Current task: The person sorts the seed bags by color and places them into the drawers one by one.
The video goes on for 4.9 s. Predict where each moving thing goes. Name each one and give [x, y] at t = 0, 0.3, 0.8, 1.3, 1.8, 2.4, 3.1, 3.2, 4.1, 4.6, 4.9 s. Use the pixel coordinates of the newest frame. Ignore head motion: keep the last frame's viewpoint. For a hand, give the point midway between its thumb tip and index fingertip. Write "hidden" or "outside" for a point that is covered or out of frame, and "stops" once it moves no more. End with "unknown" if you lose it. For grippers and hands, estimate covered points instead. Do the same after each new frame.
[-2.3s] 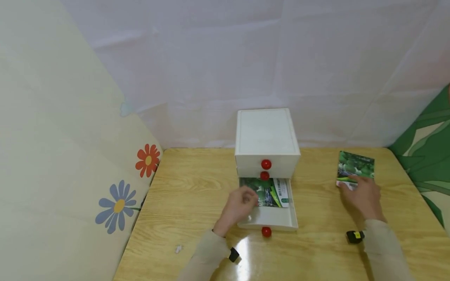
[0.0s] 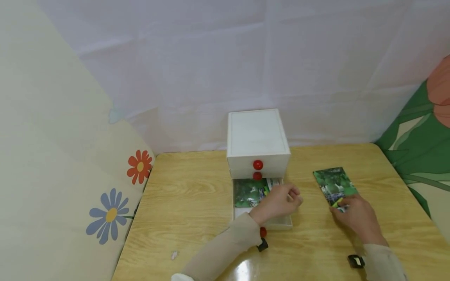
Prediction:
green seed bag: [337, 190] [335, 193] [336, 198] [335, 202] [336, 204] [338, 207] [337, 212] [337, 211] [340, 208] [335, 205] [332, 205]
left hand: [305, 200] [310, 199] [317, 196] [319, 195] [318, 195] [315, 203] [316, 204] [316, 202] [314, 197] [310, 194] [306, 198]
right hand: [340, 211] [342, 215] [343, 219] [344, 225] [344, 222] [373, 212] [377, 214] [377, 213] [378, 210] [367, 211] [366, 210]

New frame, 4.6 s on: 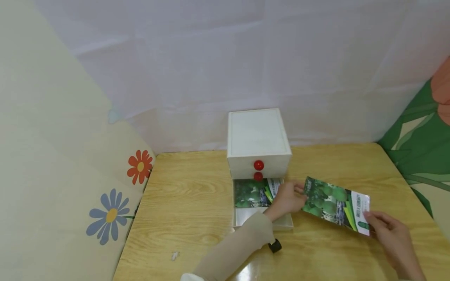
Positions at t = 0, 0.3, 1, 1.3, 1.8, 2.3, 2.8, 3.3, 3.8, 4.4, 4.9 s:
green seed bag: [336, 205] [333, 205] [317, 204] [310, 204] [301, 204] [293, 204] [286, 205] [278, 204] [272, 205] [264, 205] [261, 205]
left hand: [312, 195] [307, 199] [291, 201] [285, 202] [275, 204] [269, 205] [262, 206] [256, 207] [249, 208] [241, 208] [239, 208]
right hand: [369, 212] [367, 211] [352, 207] [344, 206] [333, 205] [325, 205] [318, 205] [309, 204] [305, 207] [297, 212] [293, 212]

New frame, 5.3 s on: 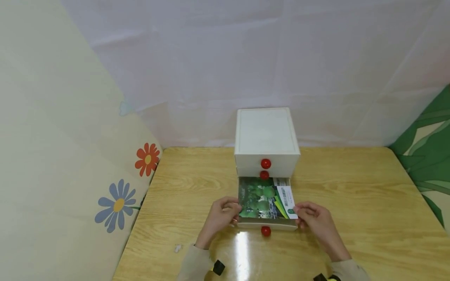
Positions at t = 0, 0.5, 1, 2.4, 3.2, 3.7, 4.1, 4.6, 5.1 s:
left hand: [242, 206] [242, 210] [240, 209] [242, 209] [236, 195] [232, 170] [233, 148] [239, 144] [240, 144]
right hand: [299, 209] [298, 206] [296, 209] [295, 211] [293, 218] [286, 232] [275, 241] [271, 240] [270, 235]

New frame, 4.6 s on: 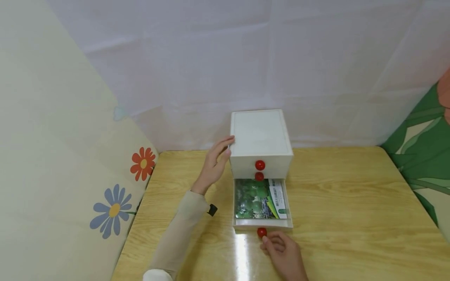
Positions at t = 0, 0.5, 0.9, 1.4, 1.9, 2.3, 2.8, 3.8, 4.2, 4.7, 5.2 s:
white drawer with red knob: [262, 222] [262, 222] [261, 221] [261, 219] [261, 213] [261, 210] [261, 206] [261, 201] [261, 199] [261, 197] [260, 193]
right hand: [267, 241] [266, 236] [264, 236] [265, 232] [265, 226] [265, 222] [265, 217] [265, 211] [264, 208] [264, 206] [263, 202]

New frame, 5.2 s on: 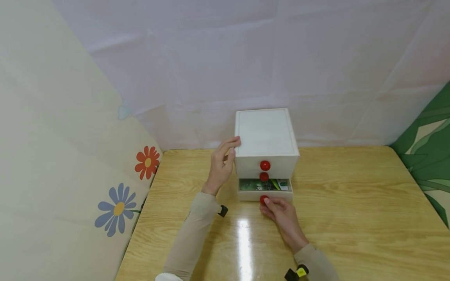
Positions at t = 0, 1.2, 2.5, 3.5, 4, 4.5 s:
white drawer with red knob: [265, 194] [264, 186] stops
right hand: [268, 202] [267, 193] [267, 191] stops

